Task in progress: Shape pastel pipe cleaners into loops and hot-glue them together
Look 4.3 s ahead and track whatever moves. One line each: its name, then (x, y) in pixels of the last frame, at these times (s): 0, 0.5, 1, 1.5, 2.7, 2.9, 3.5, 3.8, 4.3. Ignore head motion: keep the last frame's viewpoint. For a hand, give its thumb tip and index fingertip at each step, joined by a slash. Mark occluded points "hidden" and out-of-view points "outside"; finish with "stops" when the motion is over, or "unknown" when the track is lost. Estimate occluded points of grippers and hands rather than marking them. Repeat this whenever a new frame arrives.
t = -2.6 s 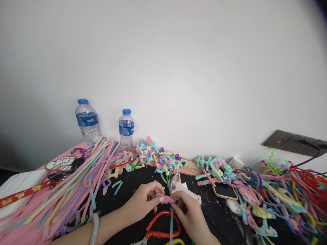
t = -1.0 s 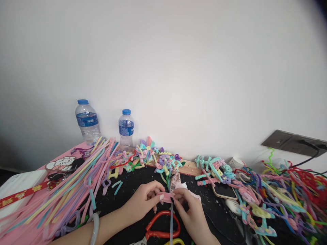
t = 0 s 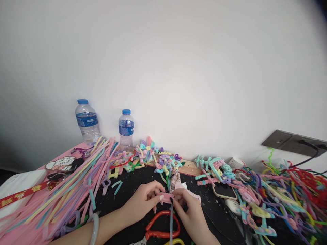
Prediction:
folded pink pipe cleaner loop: (166, 197) (166, 199) (166, 200) (165, 199) (156, 193) (156, 193) (151, 188) stops
left hand: (164, 195)/(165, 194) (164, 196)/(165, 196) (165, 197)/(164, 199) (165, 197)/(166, 199) (156, 183)/(161, 185) (153, 183)/(160, 181) (100, 153)/(105, 152) (108, 156)/(109, 158) (111, 151)/(109, 156)
right hand: (174, 198)/(172, 197) (173, 197)/(172, 201) (174, 198)/(173, 205) (172, 199)/(169, 202) (179, 196)/(173, 195) (180, 197)/(174, 196) (179, 195)/(174, 199) (179, 195)/(174, 202) (178, 195)/(174, 204)

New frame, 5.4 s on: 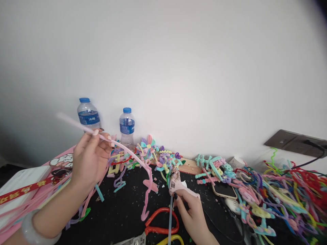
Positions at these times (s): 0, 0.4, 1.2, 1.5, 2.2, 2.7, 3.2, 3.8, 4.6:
folded pink pipe cleaner loop: (151, 186) (151, 186) (151, 186) (151, 186) (151, 186) (151, 186) (151, 186) (153, 185) (158, 174)
long pale pink pipe cleaner: (105, 138) (107, 145) (151, 164) (166, 194) (187, 202) (188, 201) (189, 199) (189, 198) (191, 195)
bent pink and purple pipe cleaner: (149, 182) (131, 173) (167, 190) (167, 200) (158, 203) (137, 175) (134, 176) (131, 177) (131, 177)
left hand: (100, 132)/(101, 132) (109, 142)/(116, 138) (140, 154)/(144, 158) (160, 181)/(165, 188) (157, 187)/(165, 185) (138, 161)/(148, 158) (126, 164)/(132, 164) (151, 184)/(157, 182) (162, 171)/(158, 175)
right hand: (177, 195)/(172, 199) (178, 194)/(172, 198) (176, 201)/(172, 194) (172, 209)/(172, 196) (185, 194)/(182, 209) (185, 193)/(182, 209) (188, 193)/(183, 208) (188, 192)/(180, 201) (188, 192)/(187, 189)

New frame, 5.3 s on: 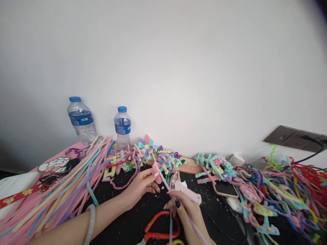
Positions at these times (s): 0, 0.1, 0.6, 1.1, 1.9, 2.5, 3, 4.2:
folded pink pipe cleaner loop: (157, 174) (157, 174) (156, 175) (156, 174) (155, 175) (155, 177) (156, 179) (157, 181)
long pale pink pipe cleaner: (181, 207) (182, 205) (183, 204) (185, 197) (175, 204) (172, 208) (175, 206) (175, 213)
left hand: (159, 173)/(159, 179) (160, 173)/(160, 179) (159, 173)/(159, 180) (158, 172)/(158, 181) (159, 174)/(158, 180) (160, 177)/(158, 183) (162, 181)/(160, 189) (165, 185)/(163, 189)
right hand: (179, 203)/(169, 195) (181, 201)/(171, 191) (179, 203)/(173, 195) (183, 198)/(178, 192) (175, 207)/(166, 199) (171, 209)/(164, 203) (172, 203)/(171, 210) (170, 207)/(170, 216)

